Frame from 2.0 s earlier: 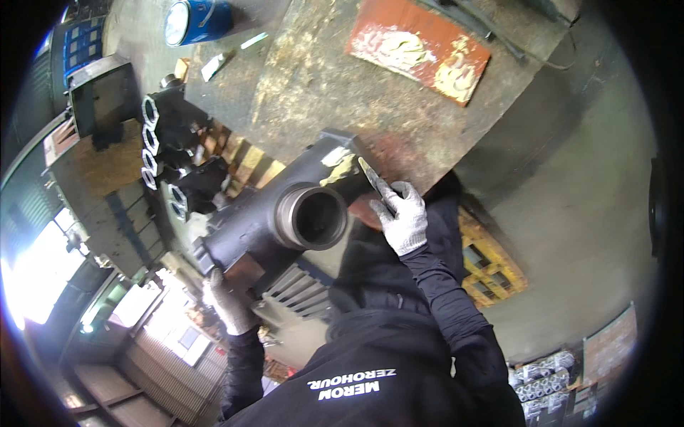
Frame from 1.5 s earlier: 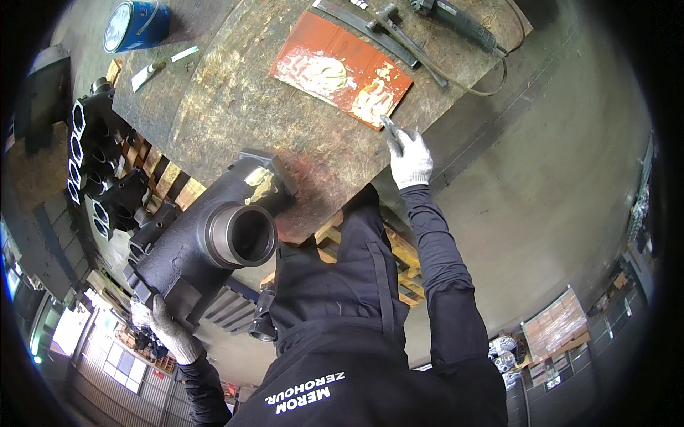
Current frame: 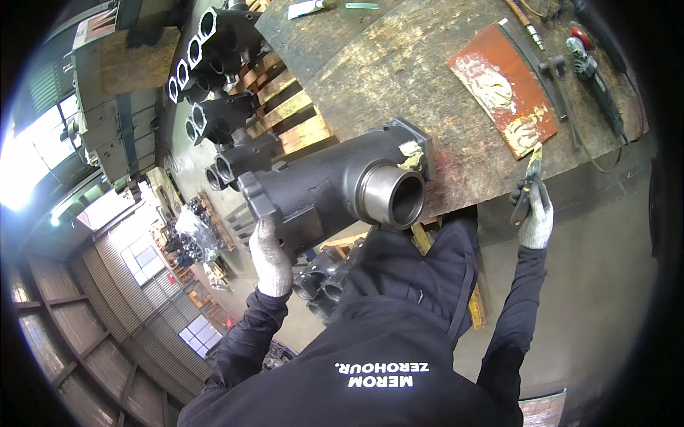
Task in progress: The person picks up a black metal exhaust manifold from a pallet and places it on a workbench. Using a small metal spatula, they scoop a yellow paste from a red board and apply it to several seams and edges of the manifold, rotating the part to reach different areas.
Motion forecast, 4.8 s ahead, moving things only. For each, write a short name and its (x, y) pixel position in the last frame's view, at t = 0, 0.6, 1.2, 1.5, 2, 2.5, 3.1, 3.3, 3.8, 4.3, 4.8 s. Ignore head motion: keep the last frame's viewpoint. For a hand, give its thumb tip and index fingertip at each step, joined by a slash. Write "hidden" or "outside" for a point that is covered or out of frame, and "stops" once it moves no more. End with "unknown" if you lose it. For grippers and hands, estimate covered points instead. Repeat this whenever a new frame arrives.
black metal exhaust manifold: (333, 187) (321, 193) (308, 194) (303, 194) (308, 198) (306, 184) (313, 167) (310, 165) (303, 176) (310, 160) (315, 157)
small metal spatula: (529, 184) (377, 228) (367, 152) (374, 111) (469, 128) (355, 145) (307, 127) (302, 126) (383, 98) (340, 110) (314, 115)
left hand: (260, 223)/(278, 216) (300, 214)/(293, 196) (285, 207)/(282, 194) (272, 196)/(274, 199) (320, 207)/(304, 202) (252, 164)/(274, 164) (240, 145)/(252, 152) (237, 141)/(249, 149) (271, 150)/(269, 158) (246, 117)/(255, 122) (243, 115)/(253, 126)
right hand: (533, 184)/(524, 177) (378, 240)/(376, 216) (385, 159)/(362, 150) (394, 125)/(371, 110) (468, 148)/(454, 123) (379, 141)/(349, 144) (326, 107)/(301, 125) (322, 107)/(298, 122) (392, 102)/(373, 89) (360, 108)/(334, 110) (332, 101)/(309, 114)

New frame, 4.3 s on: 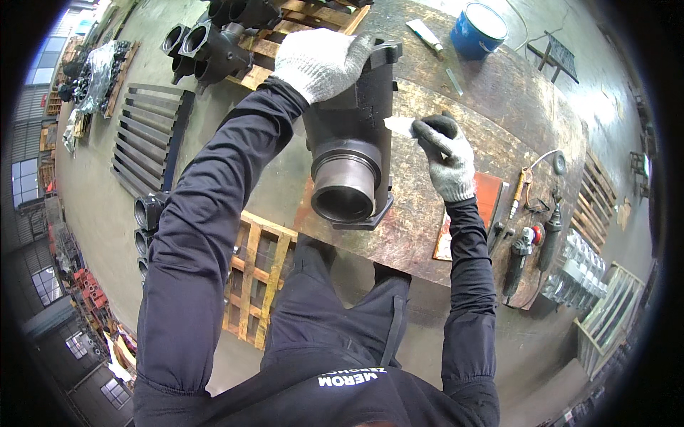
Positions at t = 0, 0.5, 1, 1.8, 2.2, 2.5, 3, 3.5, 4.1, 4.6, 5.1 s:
small metal spatula: (411, 127) (391, 105) (386, 101) (386, 119) (388, 121) (400, 126) (389, 104) (391, 118) (384, 134) (382, 99) (389, 111)
left hand: (370, 44)/(347, 50) (365, 39)/(339, 49) (356, 34)/(330, 46) (355, 32)/(330, 51) (353, 31)/(329, 41) (351, 30)/(326, 36) (355, 31)/(332, 46) (357, 30)/(333, 46) (353, 30)/(328, 41) stops
right hand: (420, 140)/(413, 124) (410, 114)/(395, 103) (404, 115)/(392, 101) (403, 130)/(390, 117) (407, 135)/(401, 118) (412, 139)/(406, 124) (409, 109)/(394, 101) (411, 128)/(394, 114) (392, 145)/(393, 129) (400, 115)/(387, 101) (406, 125)/(398, 112)

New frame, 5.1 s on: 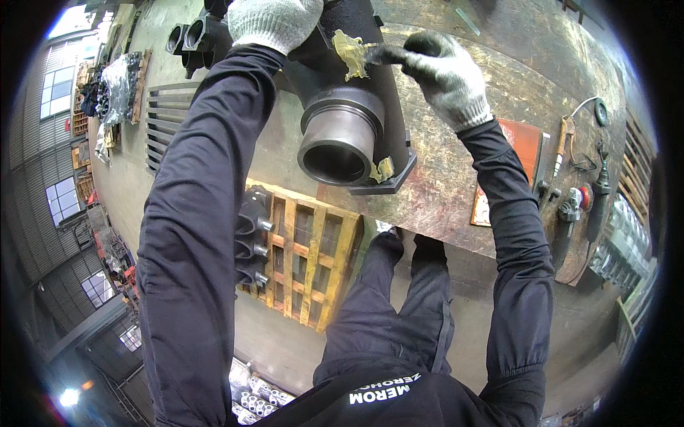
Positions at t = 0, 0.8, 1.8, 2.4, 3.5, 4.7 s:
black metal exhaust manifold: (347, 85) (348, 85) (347, 85) (342, 87) (322, 82) (328, 82)
small metal spatula: (383, 53) (380, 35) (390, 52) (480, 208) (486, 228) (489, 221)
right hand: (409, 67)/(392, 52) (408, 53)/(391, 36) (399, 71)/(395, 48) (474, 219)/(480, 204) (487, 236)/(486, 235) (491, 222)/(493, 221)

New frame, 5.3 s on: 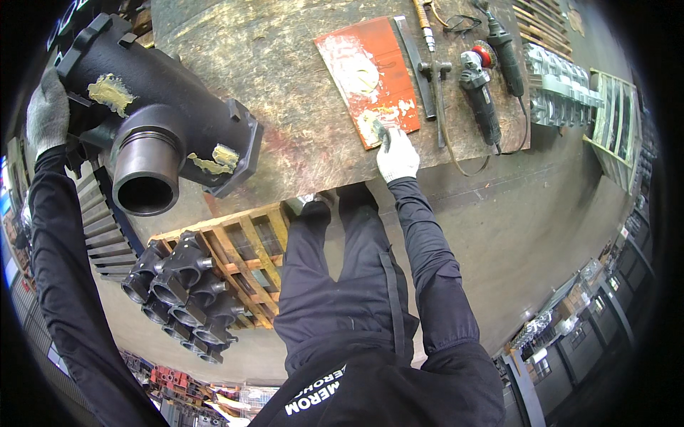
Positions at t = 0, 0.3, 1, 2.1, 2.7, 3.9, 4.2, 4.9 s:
black metal exhaust manifold: (157, 109) (158, 107) (158, 108) (145, 110) stops
small metal spatula: (383, 133) (395, 138) (393, 146) (182, 59) (148, 68) (141, 72) (165, 83) (150, 66)
left hand: (53, 70)/(48, 80) (56, 67)/(50, 76) (55, 63)/(49, 70) (69, 54)/(74, 65) (70, 55)/(74, 67) (69, 57)/(72, 67) (69, 59)/(71, 68) (66, 62)/(70, 73)
right hand: (386, 137)/(388, 131) (395, 142)/(398, 137) (395, 147)/(397, 145) (212, 73)/(179, 58) (184, 58)/(147, 66) (179, 60)/(142, 70) (199, 67)/(162, 77) (184, 60)/(150, 57)

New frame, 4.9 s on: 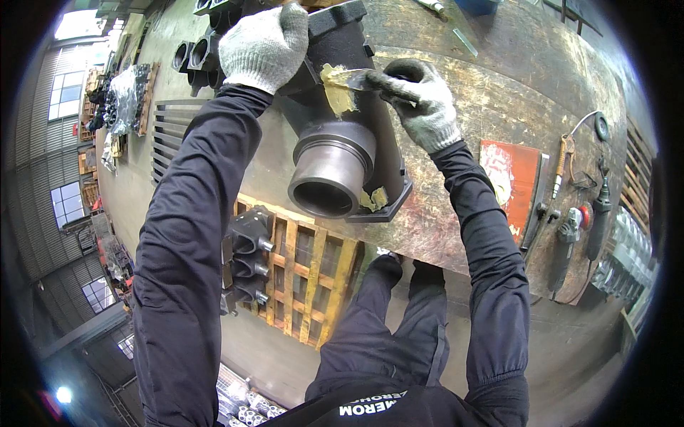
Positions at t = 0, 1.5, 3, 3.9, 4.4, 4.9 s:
black metal exhaust manifold: (340, 117) (339, 118) (337, 118) (330, 122) (326, 122) (334, 116)
small metal spatula: (366, 80) (372, 104) (377, 86) (346, 103) (337, 108) (337, 103)
left hand: (295, 9)/(282, 18) (296, 9)/(282, 18) (300, 7)/(286, 15) outside/(314, 23) (319, 0)/(313, 23) outside/(317, 14)
right hand: (394, 97)/(374, 77) (399, 115)/(375, 100) (394, 112)/(385, 88) (379, 120)/(366, 110) (370, 128)/(357, 117) (386, 124)/(346, 104)

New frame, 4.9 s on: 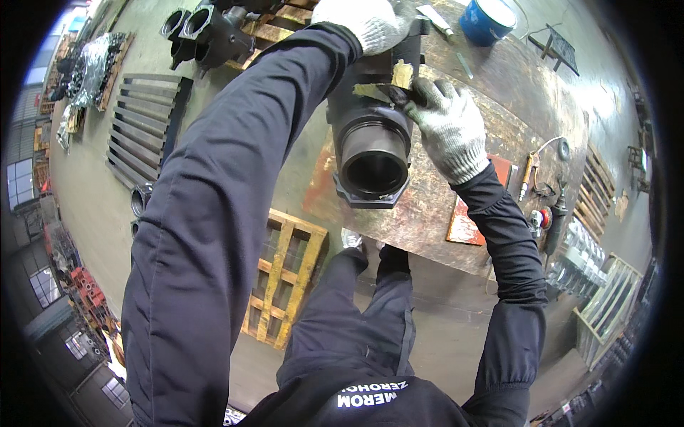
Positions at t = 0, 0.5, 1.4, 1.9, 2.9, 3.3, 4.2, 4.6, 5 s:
black metal exhaust manifold: (374, 105) (371, 104) (357, 112) (371, 123) (350, 163) (344, 171) (403, 144) (394, 124) (394, 124)
small metal spatula: (390, 94) (444, 212) (418, 244) (393, 233) (404, 222) (402, 176) (445, 255) (440, 251) (418, 244)
left hand: (410, 9)/(381, 13) (380, 18)/(355, 23) (359, 6)/(340, 3) (391, 29)/(359, 25) (287, 169)/(278, 155) (285, 198)/(276, 189) (413, 70)/(385, 60) (423, 45)/(395, 34) (431, 44)/(401, 33)
right hand: (428, 120)/(400, 97) (440, 226)/(447, 207) (411, 252)/(413, 250) (384, 237)/(382, 239) (395, 226)/(394, 229) (407, 195)/(404, 182) (445, 260)/(446, 256) (441, 257)/(438, 257) (415, 246)/(411, 245)

